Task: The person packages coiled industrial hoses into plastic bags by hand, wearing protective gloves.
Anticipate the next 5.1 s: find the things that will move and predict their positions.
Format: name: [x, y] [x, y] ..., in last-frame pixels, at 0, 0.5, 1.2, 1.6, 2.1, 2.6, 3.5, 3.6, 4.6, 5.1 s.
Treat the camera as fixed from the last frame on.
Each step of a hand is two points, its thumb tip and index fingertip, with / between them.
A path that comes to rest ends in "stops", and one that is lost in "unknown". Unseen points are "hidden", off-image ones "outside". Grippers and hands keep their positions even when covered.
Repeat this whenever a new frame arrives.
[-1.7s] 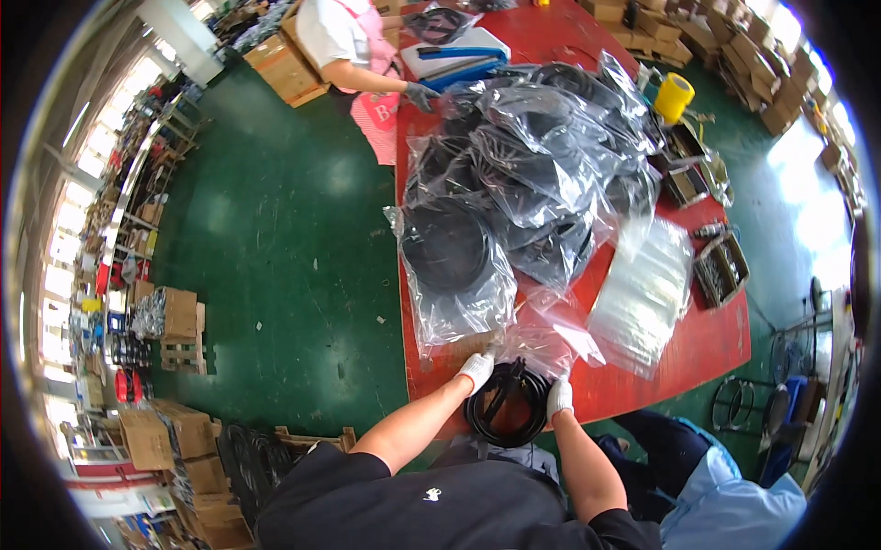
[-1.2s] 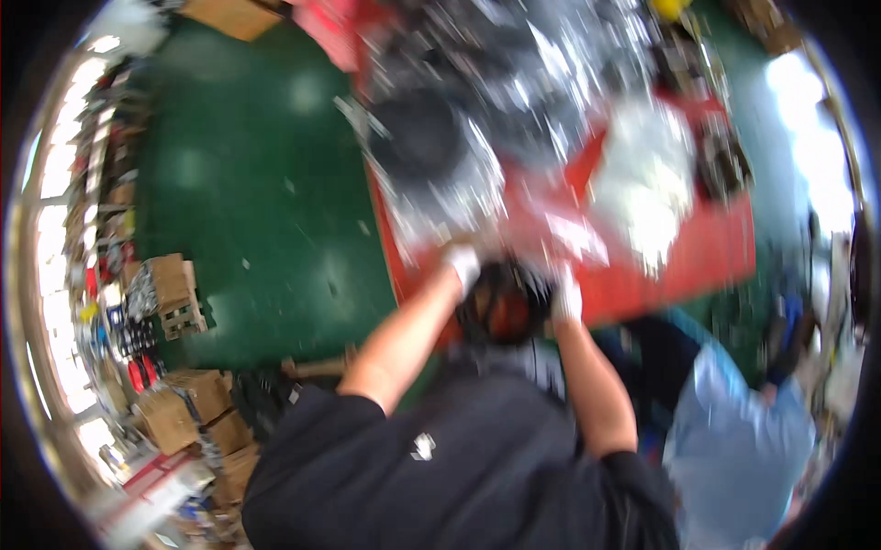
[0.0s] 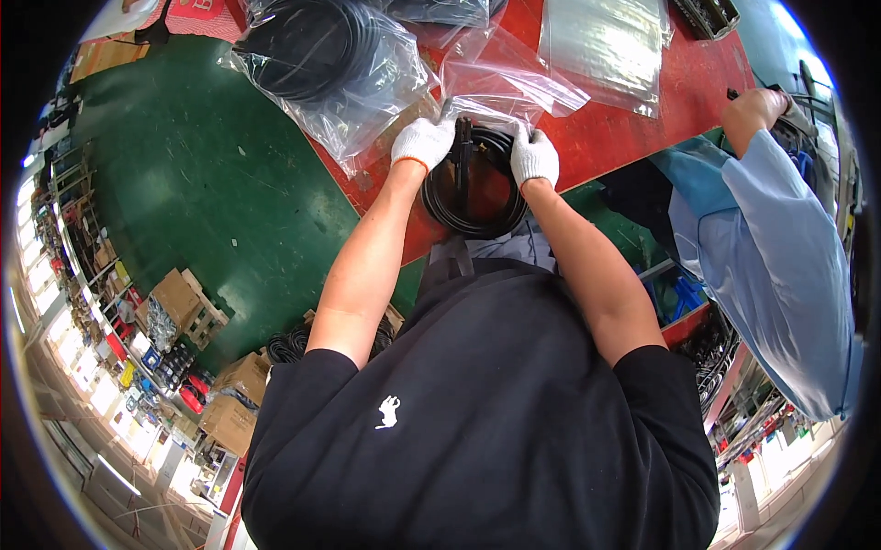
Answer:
clear plastic bag: [502, 82] [491, 94] [483, 106] [481, 113] [478, 122] [465, 156] hidden hidden hidden hidden
left hand: [452, 105]/[431, 134] [424, 136]/[421, 149] [417, 170]/[417, 173] [414, 177]/[411, 180] [411, 184]/[409, 187] [422, 229]/[418, 235] outside unknown
right hand: [520, 125]/[523, 137] [537, 143]/[534, 141] [532, 143]/[530, 140] [530, 154]/[534, 159] [529, 172]/[531, 182] [518, 207]/[522, 214] unknown

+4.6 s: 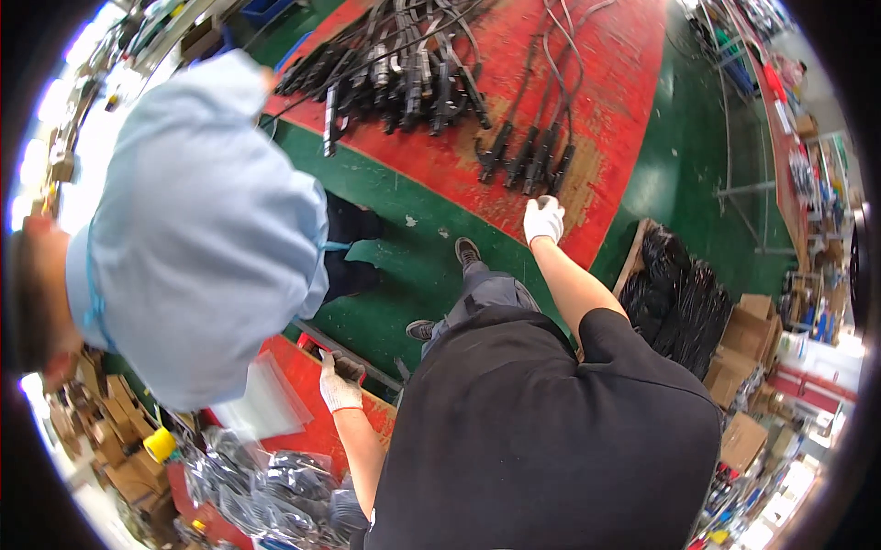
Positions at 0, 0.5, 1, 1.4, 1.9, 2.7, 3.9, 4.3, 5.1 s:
black hose with clamp end: [569, 117] [571, 106] [603, 58] [523, 154] [355, 487] outside [326, 514] [344, 521] [353, 528]
left hand: [328, 353]/[338, 356] [456, 231]/[459, 240] [586, 95]/[585, 110] [533, 150]/[534, 155] [369, 503]/[364, 498] [362, 546]/[365, 538] [312, 520]/[326, 514] [322, 526]/[336, 523] [323, 518]/[343, 509]
right hand: [531, 200]/[541, 201] [551, 170]/[566, 170] [566, 149]/[584, 130] [527, 134]/[521, 119] [371, 390]/[364, 384] [390, 517]/[385, 521] [294, 481]/[303, 474] [329, 471]/[325, 462] [332, 510]/[323, 506]

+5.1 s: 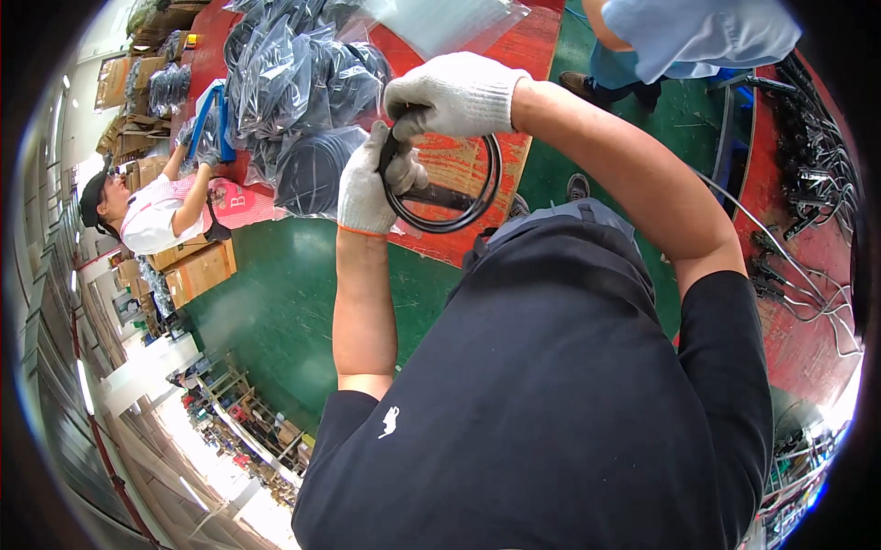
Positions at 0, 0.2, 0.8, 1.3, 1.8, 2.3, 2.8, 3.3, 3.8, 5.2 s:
black hose with clamp end: [440, 172] [448, 185] [376, 161] [469, 180] [359, 155] [401, 148] [390, 164] [404, 147] [459, 152] [392, 141]
left hand: [368, 120]/[403, 147] [373, 125]/[411, 158] [321, 147]/[340, 157] [415, 129]/[449, 158] [280, 141]/[299, 153] [369, 118]/[395, 148] [308, 147]/[324, 164] [340, 105]/[365, 114] [398, 106]/[433, 135] [344, 105]/[366, 128]
right hand: [403, 129]/[399, 114] [407, 129]/[403, 120] [570, 221]/[561, 210] [447, 153]/[442, 129] [616, 143]/[606, 131] [463, 176]/[450, 157] [574, 137]/[565, 124] [505, 222]/[498, 203] [427, 84]/[421, 76] [480, 231]/[481, 220]

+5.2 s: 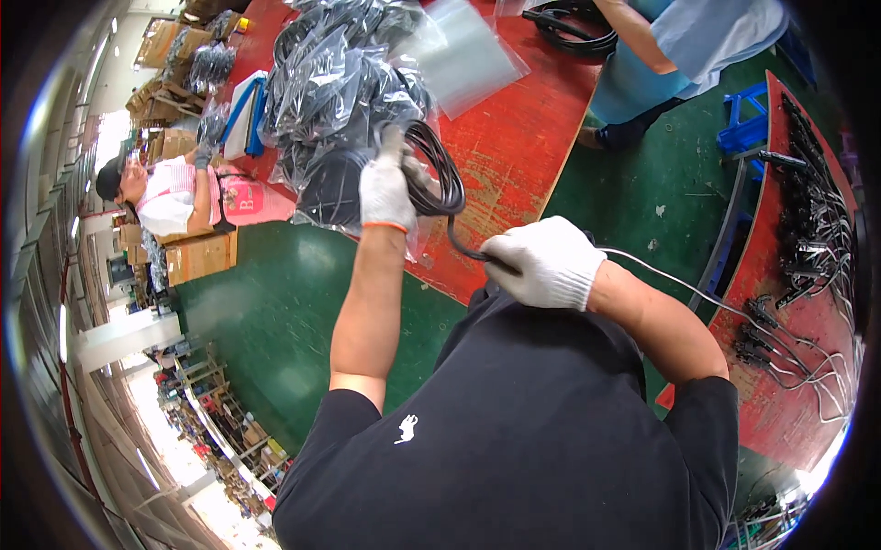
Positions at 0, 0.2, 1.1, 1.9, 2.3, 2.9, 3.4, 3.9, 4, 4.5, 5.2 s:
black hose with clamp end: [429, 170] [478, 183] [472, 216] [355, 157] [425, 161] [457, 198] [381, 167] [474, 181] [483, 183] [461, 193] [482, 149]
left hand: [389, 126]/[404, 153] [446, 150]/[468, 179] [455, 206]/[454, 218] [311, 151]/[314, 162] [416, 144]/[438, 166] [378, 183]/[389, 194] [331, 150]/[338, 168] [393, 121]/[469, 126] [401, 121]/[469, 126] [397, 175]/[422, 168] [451, 139]/[459, 153]
right hand: [497, 268]/[499, 258] [489, 223]/[487, 209] [459, 172]/[455, 161] [584, 243]/[569, 223] [478, 231]/[465, 213] [483, 124]/[466, 111] [566, 248]/[551, 229] [465, 178]/[459, 165] [464, 175]/[454, 162] [501, 104]/[486, 93] [548, 227]/[540, 209]

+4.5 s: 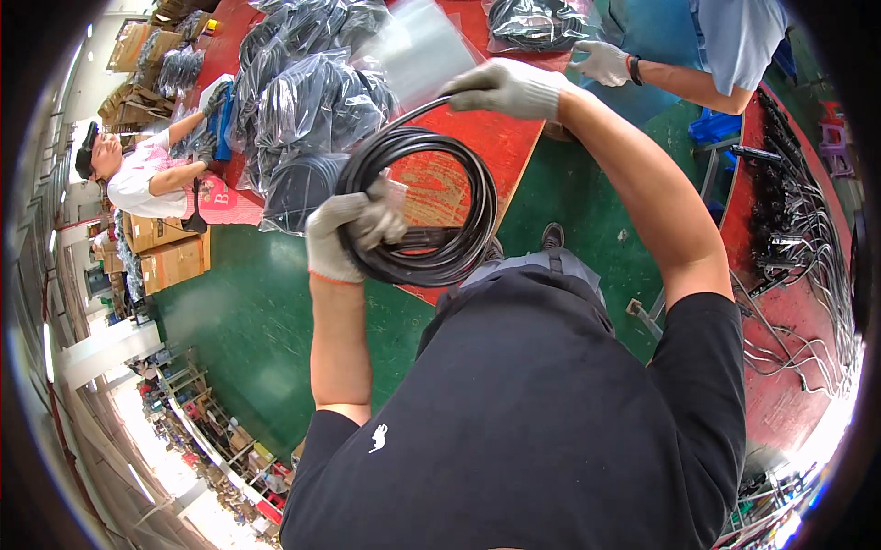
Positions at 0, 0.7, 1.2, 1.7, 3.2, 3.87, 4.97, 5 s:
black hose with clamp end: [417, 206] [436, 161] [481, 221] [364, 176] [420, 159] [430, 208] [443, 194] [447, 195]
left hand: [351, 195]/[377, 186] [408, 151]/[417, 164] [436, 201]/[460, 191] [305, 178]/[318, 172] [379, 120]/[387, 134] [378, 219]/[396, 207] [456, 220]/[446, 204] [458, 217]/[449, 201]
right hand: [458, 113]/[444, 101] [503, 237]/[496, 219] [476, 175]/[468, 146] [584, 263]/[578, 246] [539, 265]/[527, 244] [466, 139]/[472, 120] [438, 174]/[452, 177] [438, 175]/[454, 177]

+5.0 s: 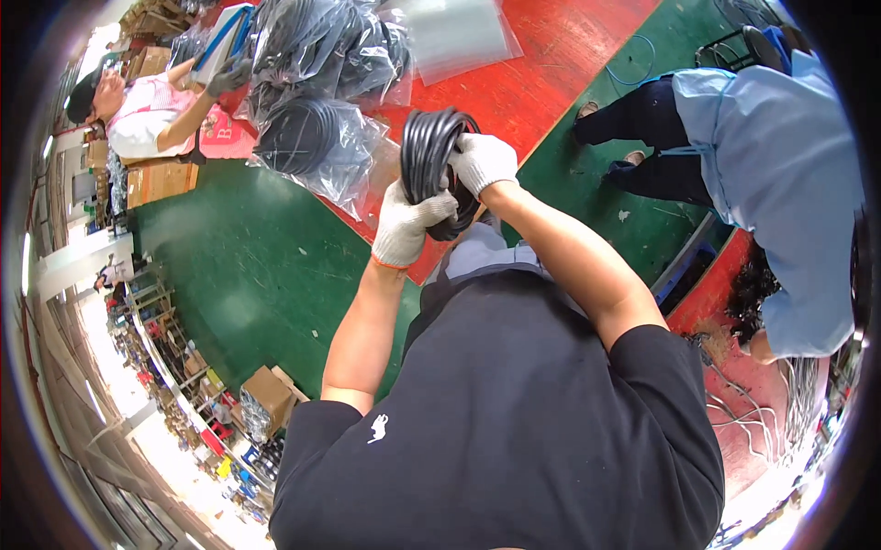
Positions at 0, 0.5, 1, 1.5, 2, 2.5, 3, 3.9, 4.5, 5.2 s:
black hose with clamp end: [440, 173] [445, 153] [454, 159] [451, 155] [460, 168] [450, 170] stops
clear plastic bag: hidden hidden hidden [440, 27] [440, 27] [440, 27] [432, 37] [426, 32] [440, 47] [409, 95]
left hand: [445, 202]/[439, 183] [474, 203]/[471, 184] [408, 112]/[397, 115] [435, 112]/[427, 106] [461, 126]/[453, 115] [455, 81]/[454, 81] [453, 99]/[444, 87] [456, 94]/[455, 94] [432, 98]/[429, 102] [402, 157]/[404, 157]
right hand: [436, 151]/[453, 155] [511, 151]/[514, 158] [471, 145]/[473, 114] [474, 142]/[473, 114] [485, 160]/[497, 138] [514, 130]/[518, 131] [478, 79]/[476, 84] [487, 90]/[483, 81] [529, 94]/[530, 84] [465, 137]/[475, 147]

